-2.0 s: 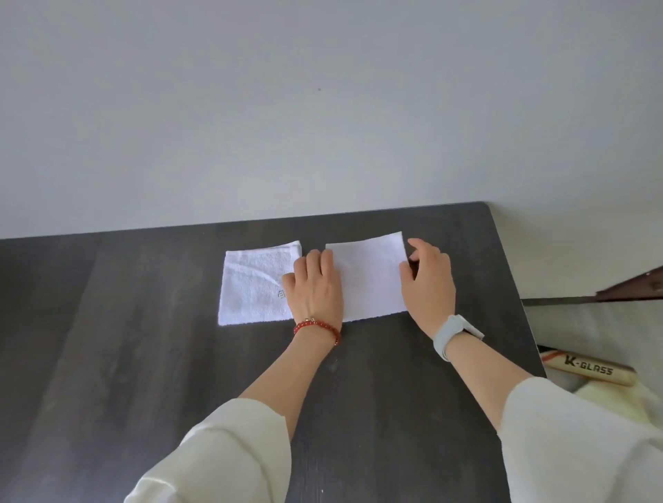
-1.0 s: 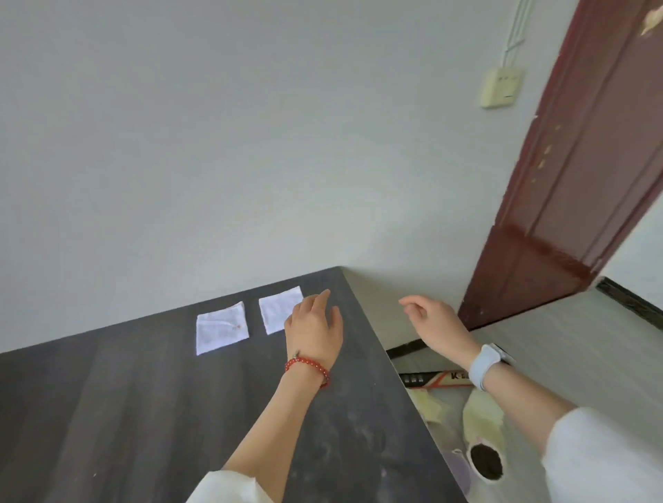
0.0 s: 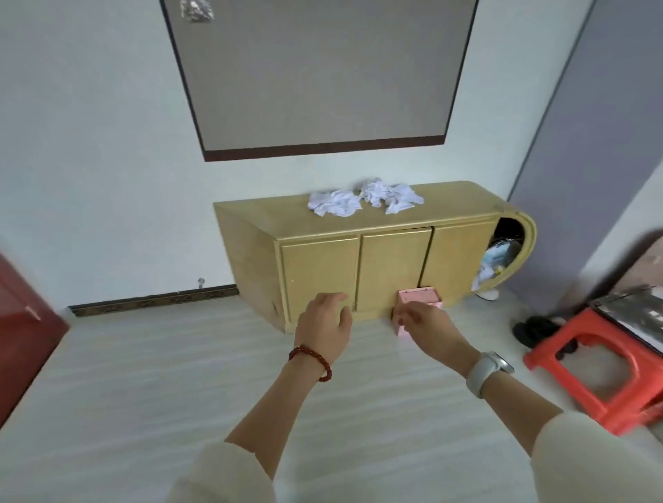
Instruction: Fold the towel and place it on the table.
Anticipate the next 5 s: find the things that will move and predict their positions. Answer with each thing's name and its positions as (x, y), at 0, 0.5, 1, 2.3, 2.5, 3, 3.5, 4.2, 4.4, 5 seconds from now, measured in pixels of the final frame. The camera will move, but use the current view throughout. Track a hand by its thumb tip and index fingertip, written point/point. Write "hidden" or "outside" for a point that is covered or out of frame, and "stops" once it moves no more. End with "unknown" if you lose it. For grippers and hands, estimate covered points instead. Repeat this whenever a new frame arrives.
white towel: (398, 203) (398, 203) (398, 203) (427, 165) (441, 163) (464, 157) (463, 178) (462, 197) (459, 201) (455, 208)
left hand: (345, 306)/(345, 295) (399, 208)/(400, 207) (405, 205)/(403, 200) (424, 141)/(424, 145) (436, 140)/(439, 139) (450, 131)/(451, 131) (452, 182)/(454, 179) (444, 185)/(446, 187) (438, 187)/(440, 188) (432, 195)/(433, 195)
right hand: (406, 315)/(393, 315) (446, 218)/(437, 217) (450, 201)/(444, 201) (432, 150)/(426, 150) (454, 152)/(451, 153) (480, 135)/(477, 135) (492, 170)/(489, 176) (485, 180)/(481, 182) (477, 181)/(473, 182) (470, 189)/(469, 190)

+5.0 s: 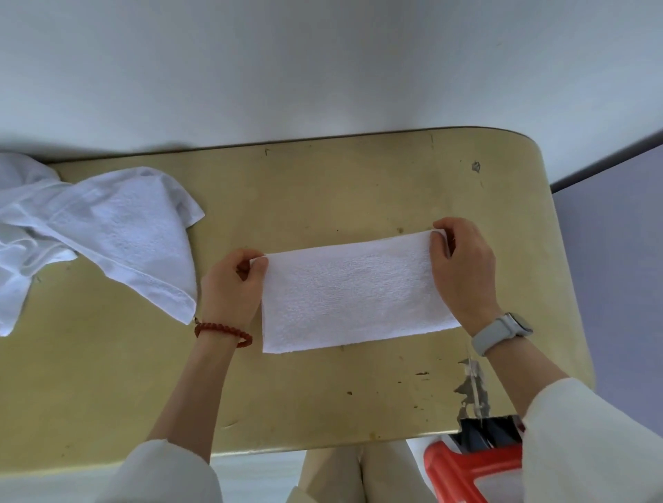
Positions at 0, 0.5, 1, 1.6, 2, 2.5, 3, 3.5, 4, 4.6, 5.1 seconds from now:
white towel: (354, 292) (351, 293) (361, 292) (316, 279) (312, 271) (302, 278) (309, 291) (304, 286) (305, 286) (311, 289) (312, 286)
left hand: (260, 255)/(264, 255) (288, 270)/(288, 245) (332, 293)/(319, 253) (339, 368)/(334, 364) (358, 358)/(329, 353) (295, 332)/(307, 330) (245, 256)/(256, 264) (248, 244)/(248, 257) (294, 290)/(269, 253) (290, 317)/(282, 288) (289, 319)/(281, 290)
right hand: (440, 230)/(436, 226) (406, 254)/(396, 231) (406, 286)/(406, 249) (416, 330)/(407, 321) (416, 315)/(404, 311) (395, 345)/(383, 320) (339, 235)/(333, 229) (334, 229)/(343, 217) (323, 278)/(321, 243) (313, 239)/(323, 226) (338, 262)/(355, 249)

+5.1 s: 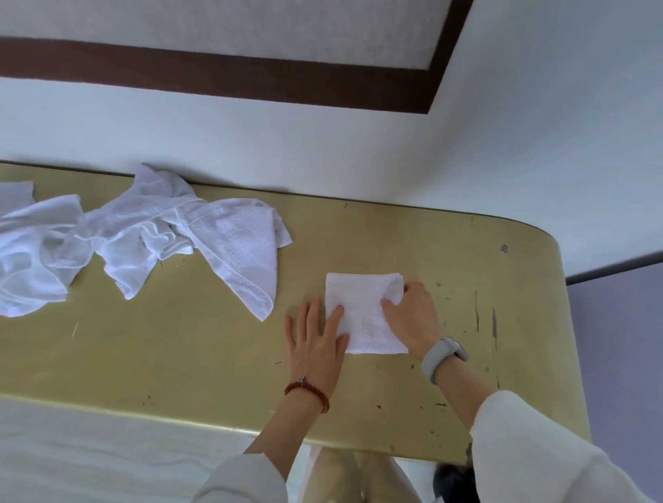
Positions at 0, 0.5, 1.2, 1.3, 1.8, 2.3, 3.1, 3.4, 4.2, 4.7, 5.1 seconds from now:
white towel: (365, 312) (354, 312) (363, 290) (350, 317) outside hidden hidden hidden hidden hidden hidden
left hand: (340, 334)/(336, 311) (343, 336)/(338, 314) (331, 301)/(335, 297) (310, 309)/(314, 313) outside unknown
right hand: (387, 299)/(401, 292) (374, 302)/(376, 292) (407, 283)/(405, 247) (395, 301)/(381, 282) outside unknown

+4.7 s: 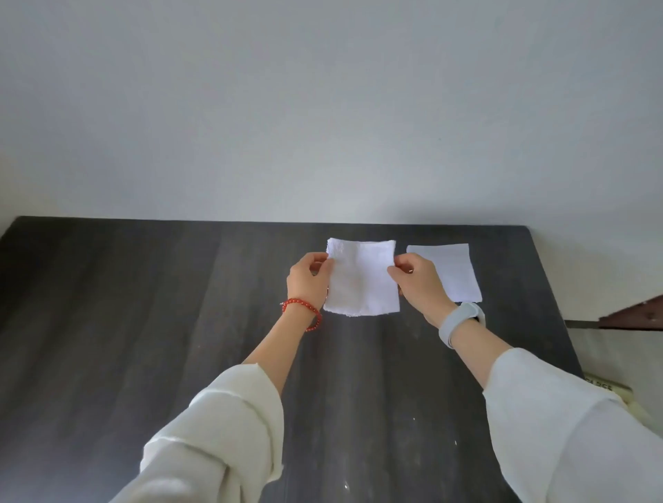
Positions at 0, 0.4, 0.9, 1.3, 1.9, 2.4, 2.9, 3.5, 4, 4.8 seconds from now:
left hand: (330, 259)/(332, 258) (328, 250)/(329, 249) (331, 258)/(333, 248) (342, 266)/(335, 242) (513, 313)/(513, 303) unknown
right hand: (389, 265)/(388, 264) (383, 251)/(382, 251) (377, 264)/(378, 243) (368, 263)/(375, 240) (645, 335)/(610, 332) unknown

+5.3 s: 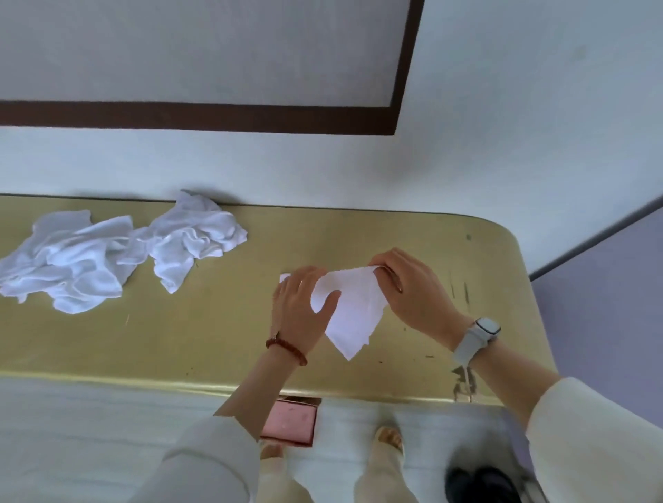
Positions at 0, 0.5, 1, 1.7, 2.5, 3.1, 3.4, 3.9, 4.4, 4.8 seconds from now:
white towel: (350, 308) (435, 328) (413, 268) (373, 191) (371, 320) (369, 311) (369, 311) (365, 312) stops
left hand: (336, 290)/(329, 276) (445, 276)/(431, 282) (381, 230)/(390, 227) (303, 173)/(307, 171) (319, 327)/(319, 327) (314, 274)/(315, 280) (317, 274)/(307, 269) (342, 278)/(343, 282) stops
right hand: (379, 265)/(368, 268) (447, 259)/(443, 267) (426, 211)/(425, 221) (472, 147)/(460, 149) (440, 332)/(431, 328) (429, 283)/(422, 280) (426, 282)/(424, 277) (384, 282)/(382, 284) (381, 281)/(378, 284) (381, 275)/(376, 277)

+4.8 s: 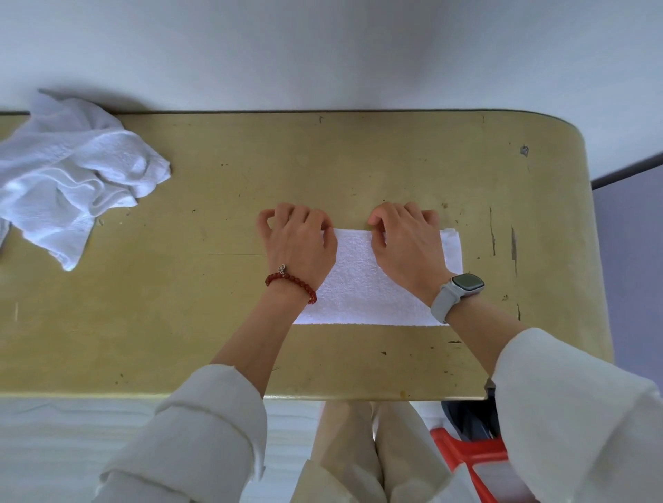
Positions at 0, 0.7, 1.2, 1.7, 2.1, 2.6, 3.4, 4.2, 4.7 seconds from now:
white towel: (357, 278) (320, 273) (307, 262) (310, 267) (308, 262) (311, 262) (320, 298) (311, 258) (314, 257)
left hand: (320, 230)/(322, 233) (279, 263)/(285, 249) (345, 328)/(335, 291) (340, 334)/(341, 325) (361, 347)/(332, 328) (324, 337)/(331, 331) (305, 345)/(299, 356) (257, 226)/(260, 236) (259, 247)/(246, 247)
right hand: (383, 225)/(376, 226) (402, 306)/(395, 293) (399, 303)/(401, 307) (408, 319)/(396, 299) (404, 311)/(391, 300) (398, 328)/(383, 310) (376, 335)/(379, 328) (329, 202)/(336, 207) (351, 218)/(361, 196)

